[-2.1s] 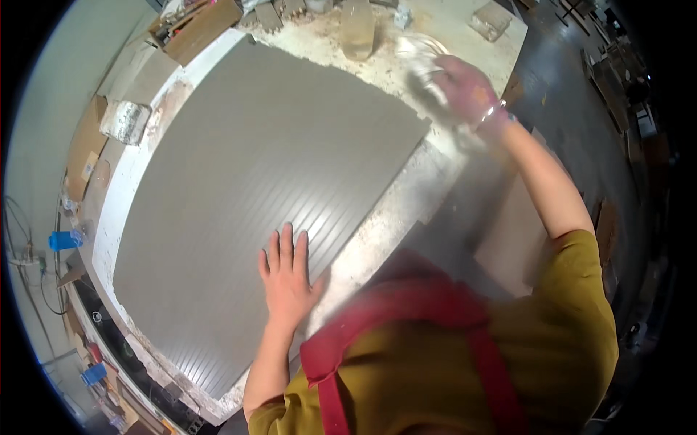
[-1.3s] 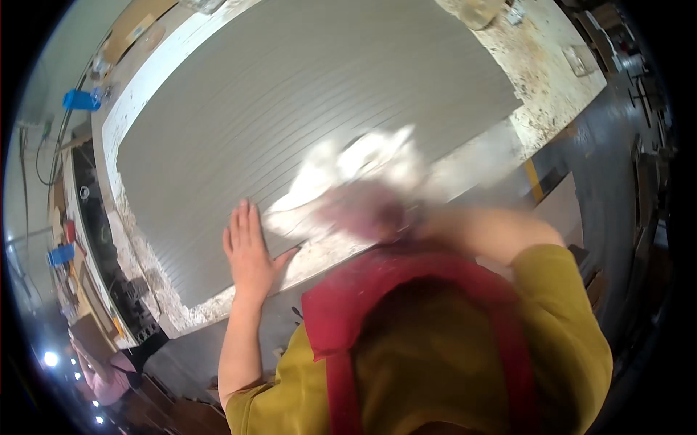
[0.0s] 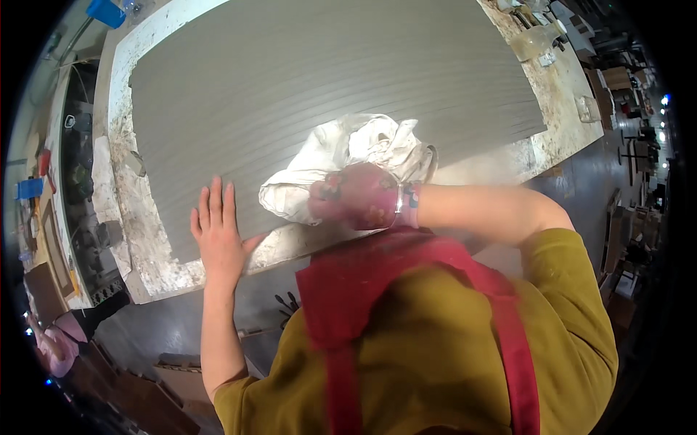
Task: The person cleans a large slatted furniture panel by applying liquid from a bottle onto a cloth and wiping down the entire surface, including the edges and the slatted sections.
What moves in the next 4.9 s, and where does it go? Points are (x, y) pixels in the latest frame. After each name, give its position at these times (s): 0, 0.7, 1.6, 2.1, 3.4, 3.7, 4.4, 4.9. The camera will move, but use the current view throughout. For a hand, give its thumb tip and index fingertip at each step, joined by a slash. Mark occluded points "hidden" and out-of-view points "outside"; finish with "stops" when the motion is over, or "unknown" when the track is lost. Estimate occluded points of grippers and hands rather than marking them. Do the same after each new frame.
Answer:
white wiping cloth: (348, 165) (438, 79) (497, 95) (532, 93) (526, 96) (512, 57) (510, 54) (479, 61)
right hand: (340, 214)/(329, 210) (421, 91)/(417, 78) (479, 99)/(476, 90) (520, 79)/(521, 81) (512, 92)/(510, 85) (510, 67)/(509, 54) (498, 48)/(499, 48) (471, 57)/(471, 58)

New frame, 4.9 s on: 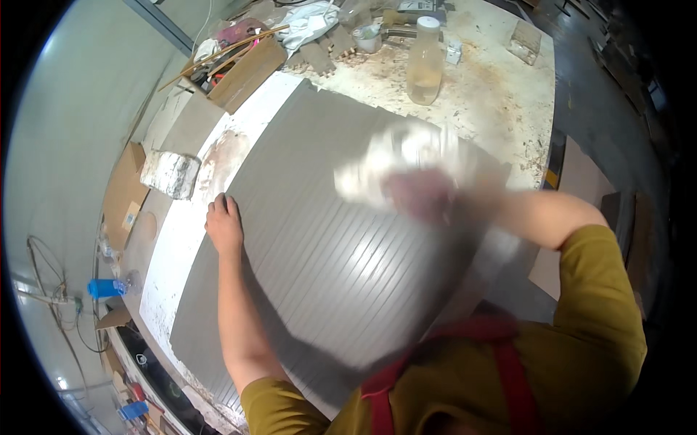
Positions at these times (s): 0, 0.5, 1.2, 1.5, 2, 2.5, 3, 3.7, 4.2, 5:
white wiping cloth: (401, 163) (394, 174) (328, 115) (338, 84) (303, 107) (293, 101) (324, 62) (318, 72) (286, 94) (295, 133)
left hand: (229, 200)/(222, 195) (232, 195)/(225, 191) (233, 201)/(225, 197) (236, 192)/(230, 189) (234, 197)/(226, 195) (235, 201)/(228, 200) (235, 199)/(228, 197) (236, 198)/(228, 197) (237, 196)/(229, 194) (199, 256)/(201, 258)
right hand: (391, 170)/(392, 166) (365, 190)/(362, 186) (304, 145)/(298, 142) (313, 98)/(315, 94) (278, 132)/(272, 125) (285, 119)/(276, 117) (306, 77)/(308, 75) (301, 70)/(298, 60) (283, 108)/(273, 100) (278, 160)/(273, 149)

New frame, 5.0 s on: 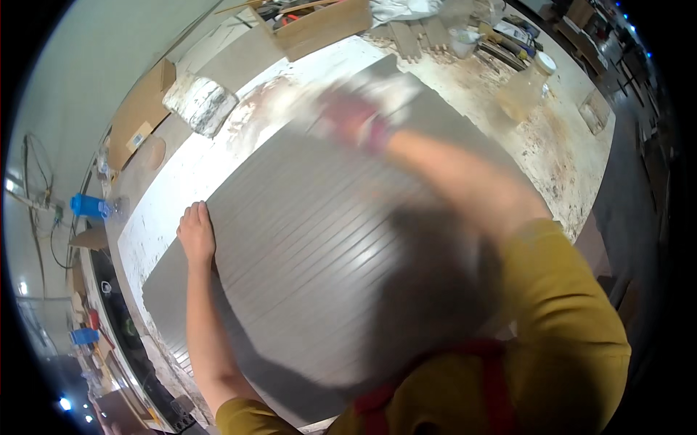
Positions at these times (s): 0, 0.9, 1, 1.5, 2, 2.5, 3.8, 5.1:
white wiping cloth: (357, 107) (404, 101) (450, 77) (448, 74) (432, 67) (449, 106) (543, 188) (559, 189)
clear plastic bottle with white cap: (524, 89) (524, 89) (524, 89) (524, 89) (524, 89) (524, 89) (550, 109) (560, 104)
left hand: (202, 205)/(203, 208) (202, 200)/(203, 202) (207, 196)/(207, 199) (201, 201)/(202, 206) (204, 195)/(203, 207) (200, 193)/(197, 196) (539, 121)/(532, 80) (546, 115)/(562, 119)
right hand: (329, 128)/(327, 114) (381, 120)/(386, 116) (436, 79)/(442, 86) (420, 82)/(421, 72) (415, 57)/(412, 50) (442, 96)/(437, 86) (572, 192)/(562, 179) (586, 189)/(576, 173)

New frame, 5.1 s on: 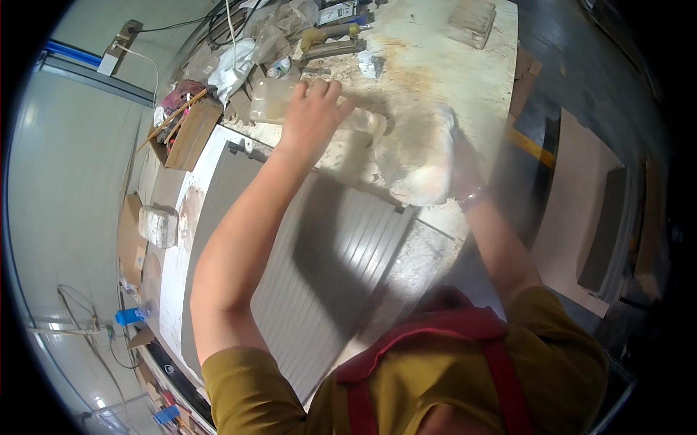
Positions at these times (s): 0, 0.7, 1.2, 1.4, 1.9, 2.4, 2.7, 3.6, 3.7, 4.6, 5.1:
white wiping cloth: (416, 156) (444, 146) (343, 243) (265, 202) (250, 183) (233, 169) (220, 235) (227, 199) (240, 173) (267, 239) (324, 186)
clear plastic bottle with white cap: (310, 107) (314, 110) (299, 116) stops
left hand: (327, 115)/(356, 96) (336, 117)/(307, 88) (185, 271)/(174, 270) (189, 278)/(194, 283) (190, 277)/(197, 282) (189, 278)/(196, 284) (192, 279)/(197, 283) (188, 320)/(189, 316) stops
right hand: (456, 131)/(433, 122) (488, 140)/(462, 133) (360, 274)/(338, 254) (267, 224)/(253, 204) (242, 197)/(238, 175) (226, 188)/(225, 165) (214, 257)/(203, 238) (219, 219)/(212, 196) (226, 199)/(225, 172) (264, 267)/(251, 245) (305, 207)/(308, 181)

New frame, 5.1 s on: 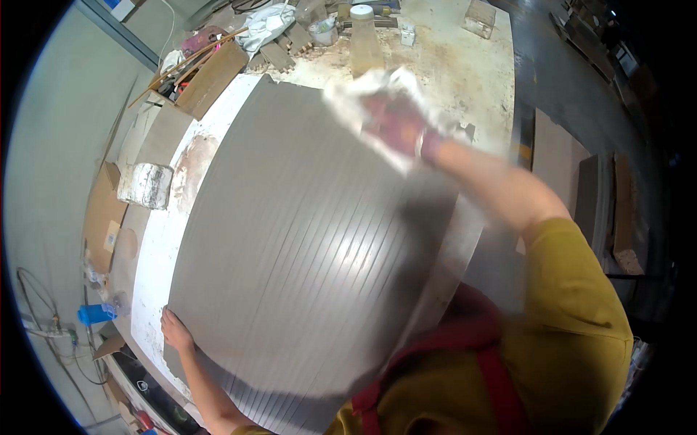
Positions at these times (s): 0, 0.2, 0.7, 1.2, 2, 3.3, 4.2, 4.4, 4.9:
white wiping cloth: (381, 114) (404, 95) (431, 100) (422, 109) (427, 84) (427, 76) (398, 146) (398, 136) (420, 145)
left hand: (168, 313)/(165, 308) (168, 313)/(164, 309) (167, 313)/(164, 312) (168, 315)/(165, 313) (248, 298)/(225, 277) (389, 358)/(367, 328) (366, 372)/(348, 353) (363, 372)/(344, 353) (365, 371)/(341, 353)
right hand: (361, 134)/(360, 113) (389, 86)/(395, 85) (413, 73)/(410, 79) (404, 93)/(404, 93) (421, 58)/(411, 69) (411, 57)/(411, 64) (396, 158)/(377, 146) (386, 179)/(370, 154) (424, 206)/(401, 179)

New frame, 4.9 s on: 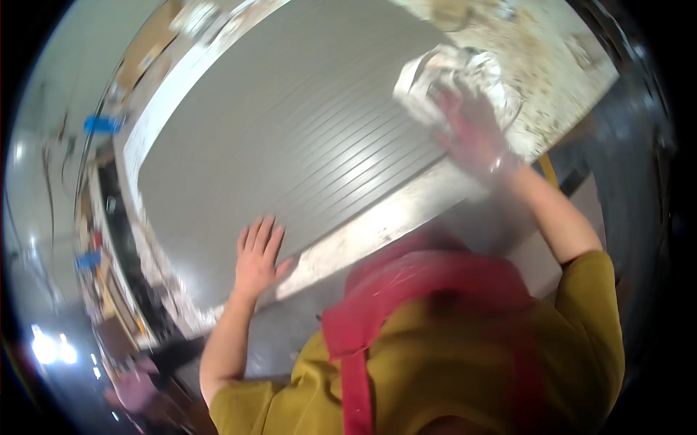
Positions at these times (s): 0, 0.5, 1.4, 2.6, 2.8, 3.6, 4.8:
white wiping cloth: (455, 87) (390, 132) (226, 265) (217, 273) (253, 241) (195, 286) (338, 187)
left hand: (289, 259)/(279, 227) (234, 296)/(201, 278) (229, 292)/(211, 285) (230, 293)/(206, 287) (232, 292)/(205, 286) (227, 295)/(215, 286) (235, 303)/(213, 296)
right hand: (428, 141)/(422, 104) (410, 190)/(377, 167) (263, 285)/(235, 289) (245, 290)/(225, 284) (280, 276)/(266, 258) (219, 303)/(202, 304) (351, 228)/(326, 218)

